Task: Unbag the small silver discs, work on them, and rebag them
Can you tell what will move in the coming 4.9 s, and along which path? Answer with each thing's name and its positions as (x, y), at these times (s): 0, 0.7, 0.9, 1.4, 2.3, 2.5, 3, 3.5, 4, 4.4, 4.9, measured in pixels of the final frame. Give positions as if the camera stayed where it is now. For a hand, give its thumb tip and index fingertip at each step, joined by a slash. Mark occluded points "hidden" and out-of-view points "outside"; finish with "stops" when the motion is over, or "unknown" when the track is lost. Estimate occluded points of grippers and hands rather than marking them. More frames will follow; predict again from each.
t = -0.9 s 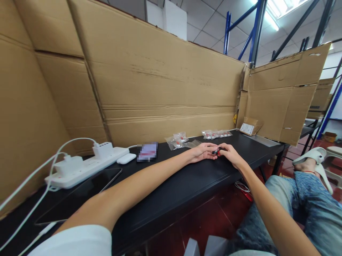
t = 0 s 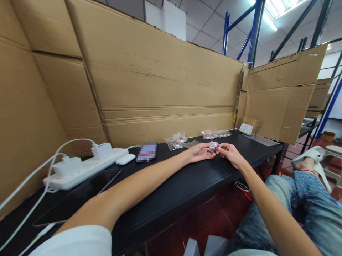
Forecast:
silver disc assembly with red tabs: (214, 146) (217, 146) (215, 147) (222, 144) (223, 144) (222, 144) (216, 147) (213, 150) (211, 151) (217, 155) (217, 155)
small clear zip bag: (191, 144) (194, 144) (198, 143) (214, 147) (212, 145) (211, 145) (213, 151) (213, 152) (213, 149) (217, 153) (217, 154)
left hand: (213, 142)/(217, 148) (191, 145)/(186, 144) (194, 142)/(195, 142) (211, 144)/(212, 143) (212, 142)/(209, 141) (212, 142)/(209, 141) (217, 150)/(218, 144) (220, 151)/(220, 146) (215, 145)/(212, 142) (218, 147)/(213, 147) (214, 147)/(216, 144)
right hand: (217, 148)/(216, 150) (219, 146)/(219, 149) (216, 148)/(217, 150) (225, 145)/(225, 147) (226, 145)/(225, 147) (225, 145)/(225, 147) (219, 149)/(219, 150) (216, 153)/(215, 155) (219, 148)/(221, 151) (222, 144)/(224, 146) (222, 149)/(221, 148)

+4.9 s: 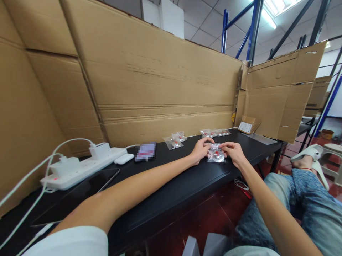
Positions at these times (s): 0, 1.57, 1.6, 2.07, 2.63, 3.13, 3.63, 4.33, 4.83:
silver disc assembly with red tabs: (216, 154) (218, 154) (218, 154) (204, 143) hidden hidden hidden hidden hidden
small clear zip bag: (216, 153) (218, 152) (218, 152) (204, 141) (209, 131) stops
small clear zip bag: (173, 143) (173, 143) (173, 143) (173, 143) (173, 143) (173, 143) (187, 147) (209, 153) (216, 147)
left hand: (213, 146)/(214, 143) (213, 145)/(215, 148) (213, 145)/(215, 148) (200, 136)/(201, 138) (209, 125)/(208, 125) (191, 126)/(190, 124) unknown
right hand: (221, 148)/(219, 147) (221, 145)/(223, 145) (221, 145)/(223, 145) (226, 145)/(227, 144) (225, 145)/(226, 144) (225, 145)/(226, 145) (224, 145)/(225, 145) (213, 152)/(214, 146) (222, 142)/(223, 142)

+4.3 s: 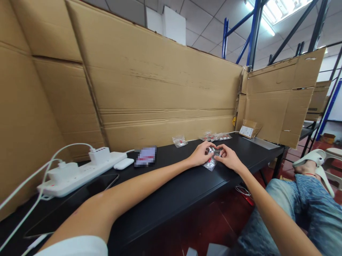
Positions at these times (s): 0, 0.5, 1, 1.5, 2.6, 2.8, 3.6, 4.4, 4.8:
small clear zip bag: (212, 160) (218, 153) (214, 152) (214, 153) (188, 150) stops
left hand: (213, 153)/(216, 148) (217, 154)/(216, 151) (212, 147)/(209, 144) (215, 149)/(211, 149) (222, 159)/(224, 152) (220, 158)/(223, 153) (221, 160)/(218, 159) (219, 153)/(218, 153) (209, 153)/(212, 152)
right hand: (215, 157)/(216, 152) (224, 147)/(225, 147) (217, 152)/(216, 152) (216, 154)/(216, 156) (219, 151)/(223, 156) (221, 150)/(224, 155) (223, 154)/(220, 155) (217, 155)/(217, 156) (226, 146)/(226, 153)

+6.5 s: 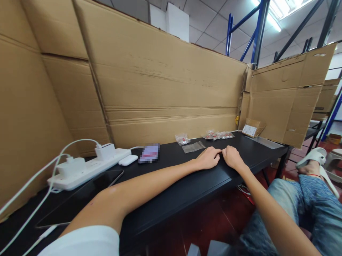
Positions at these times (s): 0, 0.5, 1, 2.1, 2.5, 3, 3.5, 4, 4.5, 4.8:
small silver disc: hidden hidden (211, 148) (213, 147) (214, 149) (215, 149) (216, 148) (216, 148) (216, 148) (220, 148)
left hand: (218, 156)/(225, 155) (217, 152)/(216, 151) (209, 147)/(210, 146) (213, 145)/(216, 148) (215, 145)/(216, 149) (216, 148)/(219, 149) (216, 145)/(218, 147) (215, 147)/(215, 145) (215, 147)/(213, 146) (216, 144)/(216, 146)
right hand: (224, 149)/(224, 153) (227, 148)/(226, 151) (223, 153)/(221, 157) (216, 148)/(213, 148) (218, 147)/(216, 149) (218, 148)/(217, 149) (219, 147)/(217, 148) (213, 149)/(212, 147) (213, 151)/(215, 145) (214, 150)/(216, 142)

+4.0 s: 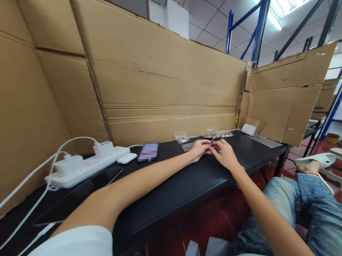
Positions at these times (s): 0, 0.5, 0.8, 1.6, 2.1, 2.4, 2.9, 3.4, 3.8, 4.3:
small silver disc: hidden hidden hidden (219, 149) (209, 142) (210, 143) (215, 147) stops
small red plastic tab: (217, 159) (217, 159) (217, 159) (217, 159) (217, 156) (218, 153) (221, 147) stops
left hand: (214, 146)/(214, 144) (215, 146)/(213, 145) (215, 142)/(215, 145) (211, 147)/(211, 142) (208, 141)/(210, 142) (209, 141)/(211, 144) (216, 144)/(217, 150) (220, 146)/(219, 151) (219, 150)/(219, 152) (220, 149)/(217, 149)
right hand: (213, 148)/(212, 146) (212, 150)/(215, 143) (214, 149)/(215, 141) (223, 147)/(223, 147) (217, 157)/(216, 157) (219, 153)/(216, 155) (218, 148)/(216, 146) (220, 147)/(219, 149) (220, 148)/(218, 150) (219, 148)/(217, 147)

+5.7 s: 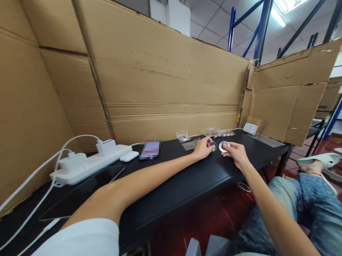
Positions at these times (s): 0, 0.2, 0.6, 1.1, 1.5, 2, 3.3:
small silver disc: (212, 146) (214, 146) (218, 145) stops
left hand: (214, 147)/(214, 145) (217, 145)/(216, 147) (221, 143)/(221, 146) (220, 144)/(220, 140) (220, 145)/(220, 142) (219, 143)/(216, 141) (219, 140)/(219, 142)

